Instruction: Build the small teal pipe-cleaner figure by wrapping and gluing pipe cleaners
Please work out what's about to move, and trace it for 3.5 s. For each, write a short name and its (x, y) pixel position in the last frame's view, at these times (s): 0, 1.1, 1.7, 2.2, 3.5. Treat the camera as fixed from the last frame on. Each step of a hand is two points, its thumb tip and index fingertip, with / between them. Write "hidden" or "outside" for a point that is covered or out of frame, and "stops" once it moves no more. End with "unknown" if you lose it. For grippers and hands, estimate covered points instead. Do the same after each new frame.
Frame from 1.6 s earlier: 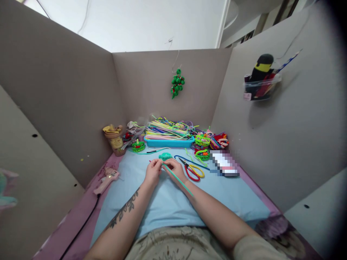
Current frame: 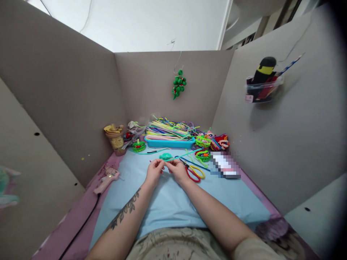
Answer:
red and yellow scissors: (193, 172) (193, 172) (193, 172) (193, 172) (185, 179)
long teal pipe cleaner: (181, 156) (181, 155) (184, 159) (181, 157) (185, 149)
small teal and cream pipe-cleaner piece: (164, 165) (166, 164) (165, 164) (162, 164) (167, 156)
right hand: (165, 162)/(166, 166) (167, 161)/(167, 164) (166, 161)/(168, 164) (169, 167)/(170, 168) (182, 179)/(186, 176)

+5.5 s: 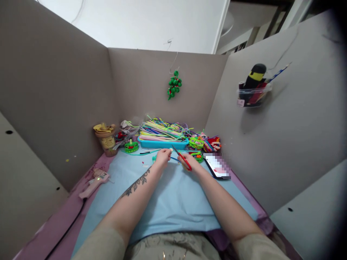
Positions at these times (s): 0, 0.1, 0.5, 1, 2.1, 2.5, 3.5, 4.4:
red and yellow scissors: hidden (182, 160) (175, 160) (180, 161) stops
small teal and cream pipe-cleaner piece: (171, 150) (169, 149) (155, 156) (160, 163) (162, 168) (162, 171) (162, 173) (163, 176)
left hand: (174, 149)/(170, 154) (172, 147)/(168, 153) (156, 155)/(155, 159) (161, 163)/(159, 166) (162, 168)/(161, 170) (163, 170)/(161, 172) (163, 174)/(161, 175) (163, 177)/(161, 178)

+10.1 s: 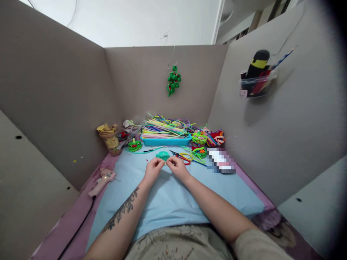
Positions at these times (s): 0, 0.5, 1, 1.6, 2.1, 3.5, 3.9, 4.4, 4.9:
left hand: (163, 162)/(164, 164) (164, 162)/(164, 166) (163, 162)/(163, 164) (164, 164)/(163, 166) (164, 163)/(162, 165) (164, 168)/(168, 165) (156, 160)/(158, 152) (162, 162)/(163, 161) (165, 165)/(165, 167)

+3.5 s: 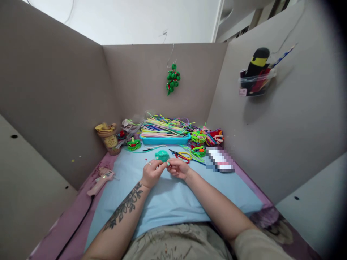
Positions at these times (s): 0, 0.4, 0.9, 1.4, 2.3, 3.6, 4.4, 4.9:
pink hot glue gun: (101, 181) (101, 181) (101, 181) (101, 181) (101, 181) hidden (166, 180) (166, 181)
small teal and cream pipe-cleaner piece: (168, 165) (168, 159) (165, 163) (165, 164) (164, 160) (168, 159) (179, 163) (178, 164)
left hand: (163, 167)/(167, 164) (155, 159)/(157, 152) (161, 161)/(162, 161) (164, 164)/(164, 166) (161, 159)/(162, 161) unknown
right hand: (169, 163)/(169, 164) (170, 159)/(172, 161) (168, 163)/(168, 165) (169, 161)/(167, 164) (167, 160)/(167, 162) (170, 159)/(171, 161) (178, 163)/(178, 166) (177, 164)/(178, 167)

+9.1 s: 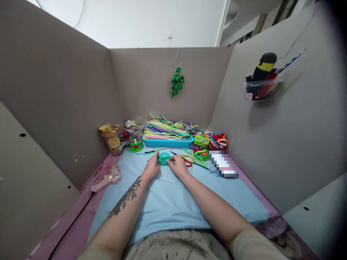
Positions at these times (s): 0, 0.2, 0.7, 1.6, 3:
left hand: (156, 164)/(159, 152) (157, 165)/(163, 153) (157, 166)/(165, 155) (153, 163)/(156, 150) (153, 160)/(157, 153)
right hand: (169, 160)/(170, 161) (169, 159)/(170, 160) (169, 158)/(169, 160) (172, 164)/(172, 164) (176, 158)/(174, 161)

